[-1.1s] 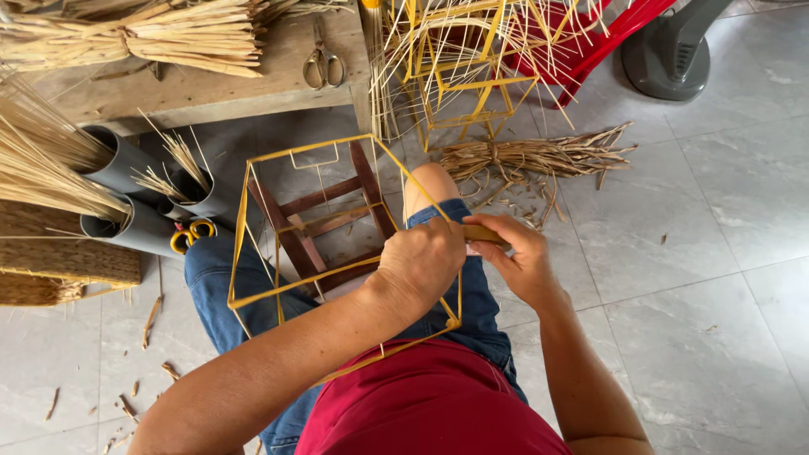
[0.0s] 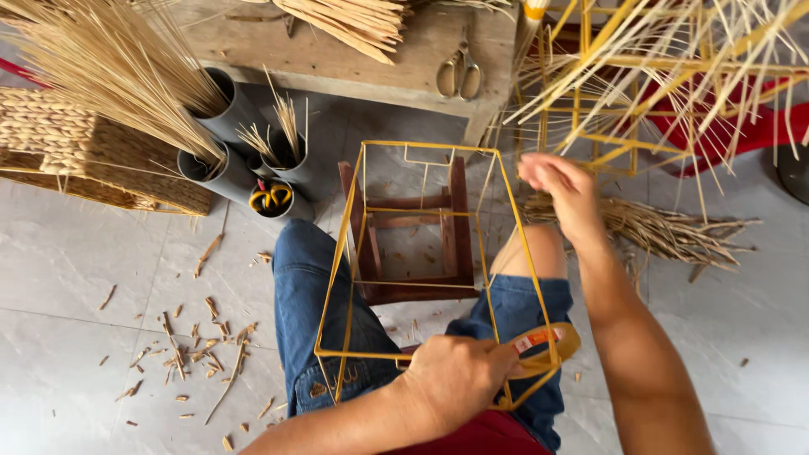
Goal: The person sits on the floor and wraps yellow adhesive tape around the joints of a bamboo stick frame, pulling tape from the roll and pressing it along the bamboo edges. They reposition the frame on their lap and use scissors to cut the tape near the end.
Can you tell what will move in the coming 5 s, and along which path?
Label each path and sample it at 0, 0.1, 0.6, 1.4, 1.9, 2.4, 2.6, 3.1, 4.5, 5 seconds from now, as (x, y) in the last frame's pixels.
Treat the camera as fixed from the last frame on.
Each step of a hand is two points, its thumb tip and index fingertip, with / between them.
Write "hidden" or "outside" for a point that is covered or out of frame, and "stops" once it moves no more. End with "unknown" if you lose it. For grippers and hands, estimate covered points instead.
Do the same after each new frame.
yellow taped box frame: (434, 272) (432, 263) (425, 241) (435, 243) (454, 268) (447, 282) (452, 280) (458, 288) (447, 318) (442, 316)
yellow tape roll: (541, 350) (539, 344) (531, 341) (528, 338) (538, 342) (532, 328) (556, 334) (622, 342) (422, 208) (407, 220)
large metal scissors: (461, 64) (461, 64) (461, 60) (472, 84) (649, 242) outside (574, 439) (565, 419) (571, 314) (587, 306)
left hand: (517, 374)/(503, 364) (514, 371)/(498, 363) (500, 369)/(499, 369) (506, 368)/(498, 362) (524, 357)/(520, 329) (561, 350)/(534, 312) (554, 355)/(560, 336) (570, 350)/(587, 334) (415, 269)/(414, 247) (408, 275)/(406, 252)
right hand: (539, 166)/(527, 157) (491, 128)/(484, 112) (439, 90)/(456, 81) (460, 105)/(479, 63) (621, 316)/(641, 236) outside/(576, 427) outside/(555, 412) (539, 437)/(555, 383) (538, 315)/(580, 300) (548, 312)/(562, 289)

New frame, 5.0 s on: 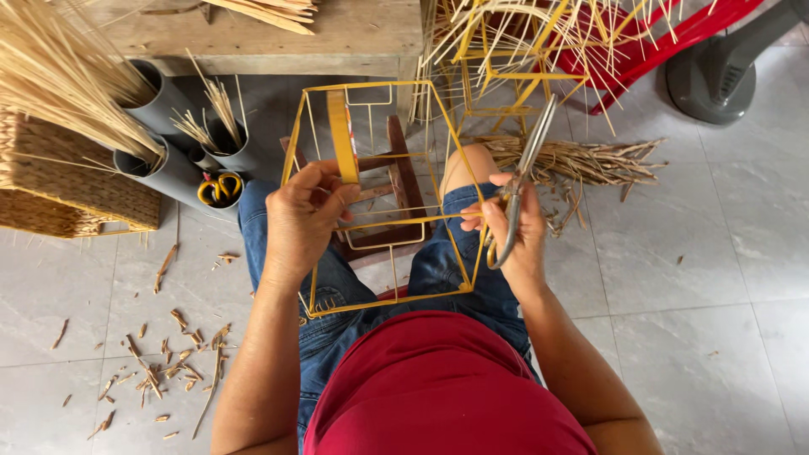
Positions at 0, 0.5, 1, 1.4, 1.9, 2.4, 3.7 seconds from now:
yellow taped box frame: (386, 198) (385, 198) (360, 163) (368, 211) (348, 218) stops
yellow tape roll: (343, 136) (355, 157) (289, 203) (303, 239) (326, 301) (439, 285) (523, 207)
large metal scissors: (517, 190) (500, 261) (488, 100) (415, 94) (550, 204) (548, 259) (597, 197)
left hand: (355, 189)/(349, 168) (364, 204)/(355, 185) (309, 223)/(308, 218) (320, 255)/(318, 250) (337, 371)/(337, 338) (359, 294)/(355, 276) (351, 259)/(334, 259)
right hand: (487, 205)/(494, 182) (475, 272)/(480, 253) (465, 134)/(489, 90) (413, 114)/(422, 79) (482, 239)/(501, 192) (502, 299)/(489, 244) (549, 223)/(556, 179)

